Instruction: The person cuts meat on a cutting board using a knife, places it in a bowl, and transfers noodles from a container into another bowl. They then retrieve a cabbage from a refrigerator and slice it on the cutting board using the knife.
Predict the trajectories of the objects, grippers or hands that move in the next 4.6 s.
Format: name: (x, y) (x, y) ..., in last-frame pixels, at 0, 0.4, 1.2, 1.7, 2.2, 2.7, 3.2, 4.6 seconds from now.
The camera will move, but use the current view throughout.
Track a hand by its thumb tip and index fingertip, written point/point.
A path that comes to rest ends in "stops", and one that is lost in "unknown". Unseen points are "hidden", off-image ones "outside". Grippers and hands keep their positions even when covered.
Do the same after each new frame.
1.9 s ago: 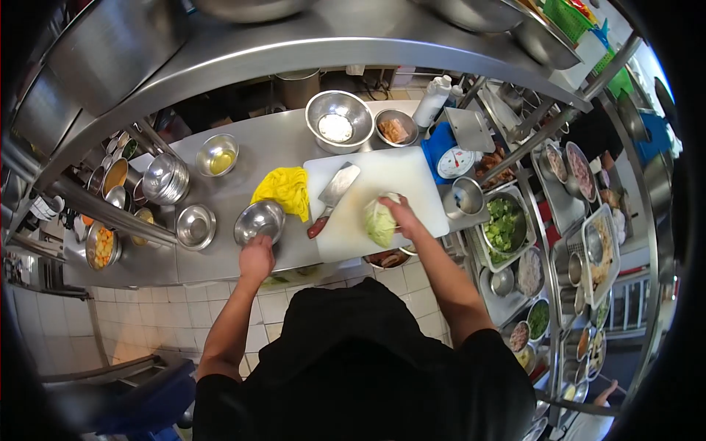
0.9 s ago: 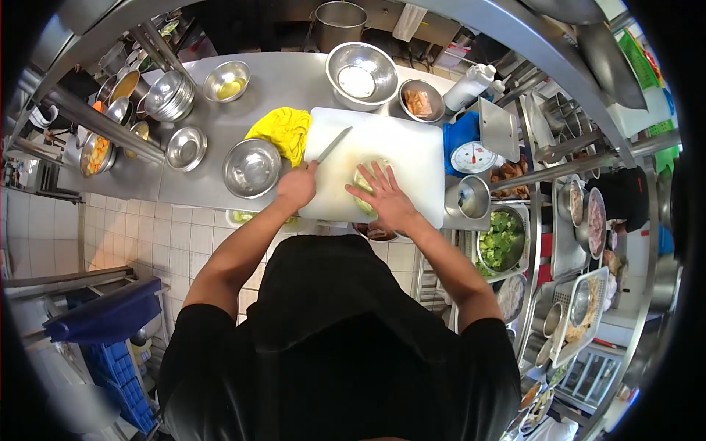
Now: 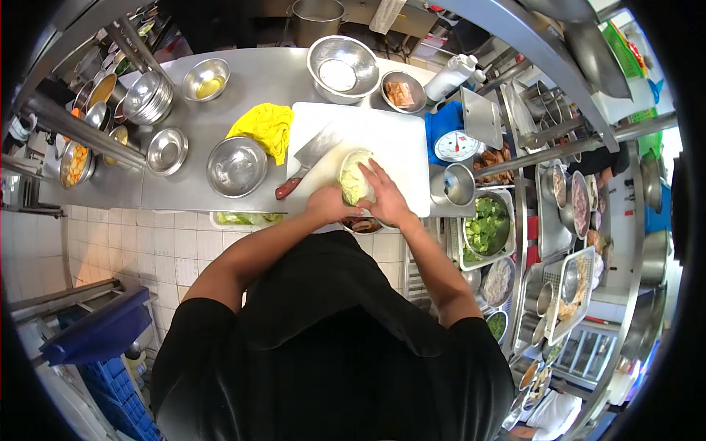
outer cabbage leaf: hidden hidden hidden (344, 151) (340, 148) (388, 107) (274, 315) (242, 440)
left hand: (362, 212)/(342, 195) (352, 200)/(340, 200) (347, 204)/(341, 199) (322, 161)/(319, 158) (341, 173)/(333, 146) (363, 200)/(345, 179) (278, 322)/(262, 304) outside
right hand: (361, 205)/(363, 166) (366, 204)/(373, 181) (359, 213)/(363, 216) (347, 191)/(367, 166) (355, 149)/(360, 141) (390, 131)/(395, 121) (287, 315)/(261, 303) (193, 347)/(196, 342)

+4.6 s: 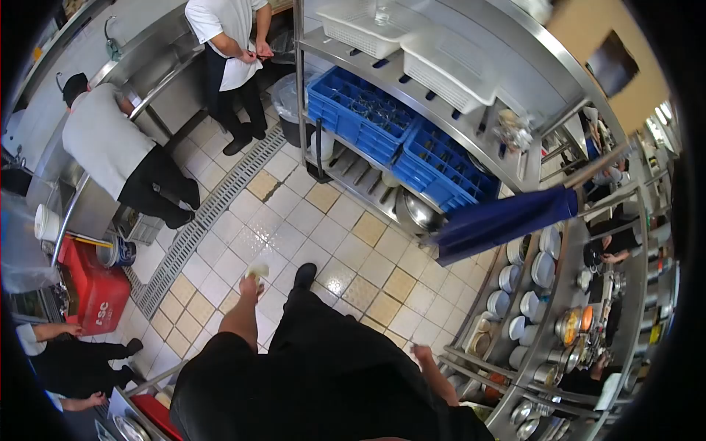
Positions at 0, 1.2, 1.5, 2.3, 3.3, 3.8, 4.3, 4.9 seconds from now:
left hand: (253, 270)/(253, 269) (376, 313)/(374, 309) (417, 390)/(416, 384) outside outside stops
right hand: (410, 347)/(410, 350) (328, 436)/(325, 434) outside outside outside stops

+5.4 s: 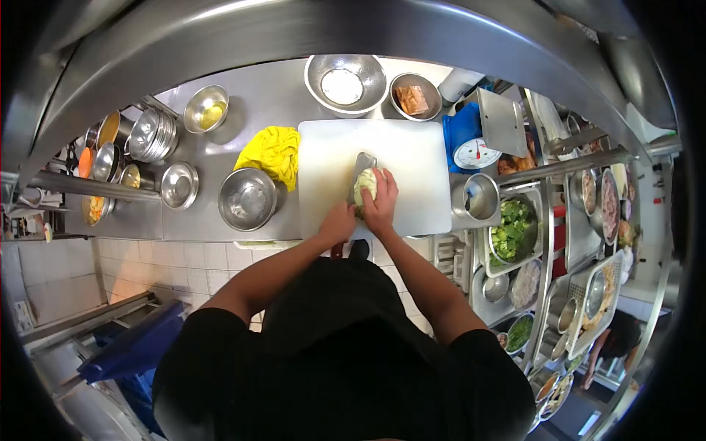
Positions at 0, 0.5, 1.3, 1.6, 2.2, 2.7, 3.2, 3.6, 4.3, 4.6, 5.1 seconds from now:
cleaver with red-brown handle: (360, 172) (346, 205) (364, 186) (368, 184) (380, 186) (395, 190) (397, 189) (387, 200) (383, 202) (379, 201) (376, 209)
pale green cabbage: (366, 190) (365, 195) (376, 187) (379, 186) (387, 192) (400, 196) (405, 197) (401, 201) (407, 212) (461, 243) hidden
left hand: (354, 207)/(347, 215) (345, 221)/(336, 220) (362, 212)/(356, 206) (365, 215)/(360, 210) (364, 218)/(360, 214) (370, 218)/(367, 215) (372, 219)/(369, 214) (362, 226)/(359, 224) (358, 220)/(354, 216) (356, 217)/(353, 209) (355, 222)/(351, 216)
right hand: (366, 190)/(375, 172) (367, 186)/(365, 173) (383, 181)/(384, 166) (385, 185)/(386, 170) (388, 190)/(399, 175) (393, 196)/(409, 181) (396, 197)/(411, 183) (398, 199)/(413, 185) (409, 213)/(426, 208) (463, 244)/(460, 229) unknown

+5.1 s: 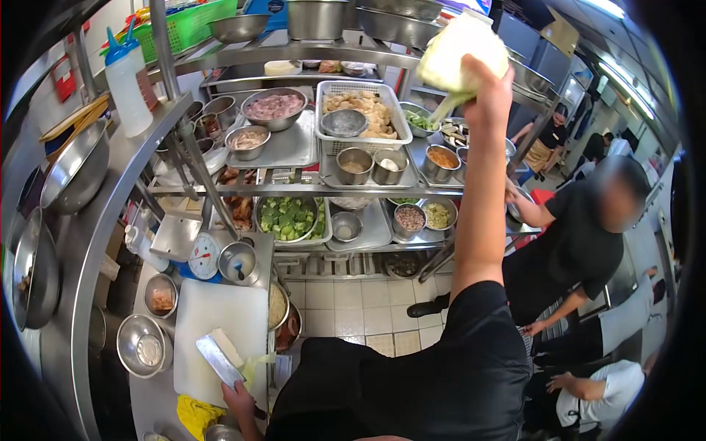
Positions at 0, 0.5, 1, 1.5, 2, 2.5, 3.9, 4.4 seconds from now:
cleaver with red-brown handle: (223, 365) (228, 340) (226, 329) (215, 341) (242, 369) (228, 397) (218, 368) (209, 409)
pale green cabbage: (461, 55) (481, 10) (470, 24) hidden hidden hidden hidden hidden
cut piece of cabbage: (227, 346) (227, 346) (227, 346) (227, 346) (227, 346) (217, 354) (231, 353) (228, 374)
left hand: (236, 380)/(234, 381) (239, 357)/(229, 356) (242, 348)/(234, 350) (234, 360)/(228, 360) (256, 390)/(252, 392) (240, 418)/(236, 418) (238, 386)/(237, 384) (229, 421)/(231, 424)
right hand: (466, 57)/(487, 50) (480, 7)/(504, 4) (450, 19)/(458, 12) (396, 67)/(396, 63) (293, 140)/(288, 127) (219, 357)/(201, 354) (233, 369)/(224, 363) (228, 383)/(217, 379)

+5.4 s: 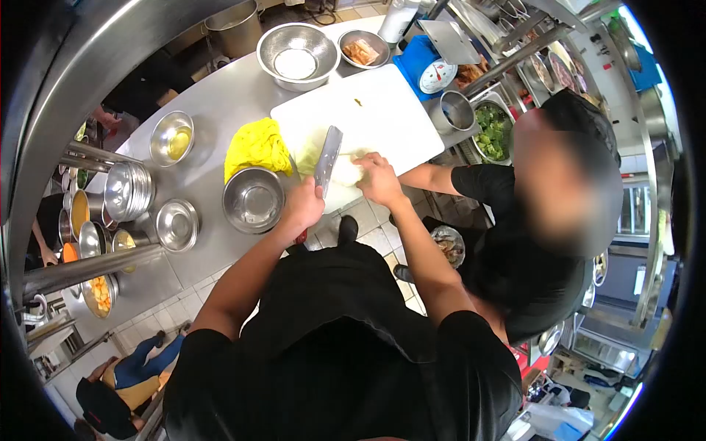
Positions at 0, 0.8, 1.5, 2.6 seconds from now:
cleaver with red-brown handle: (327, 162) (342, 156) (324, 149) (329, 160)
left hand: (319, 188)/(312, 188) (337, 188)/(330, 187) (318, 177)/(310, 173) (324, 189)/(317, 186)
right hand: (357, 185)/(358, 164) (358, 178)/(352, 168) (347, 182)/(353, 164) (341, 174)/(339, 161)

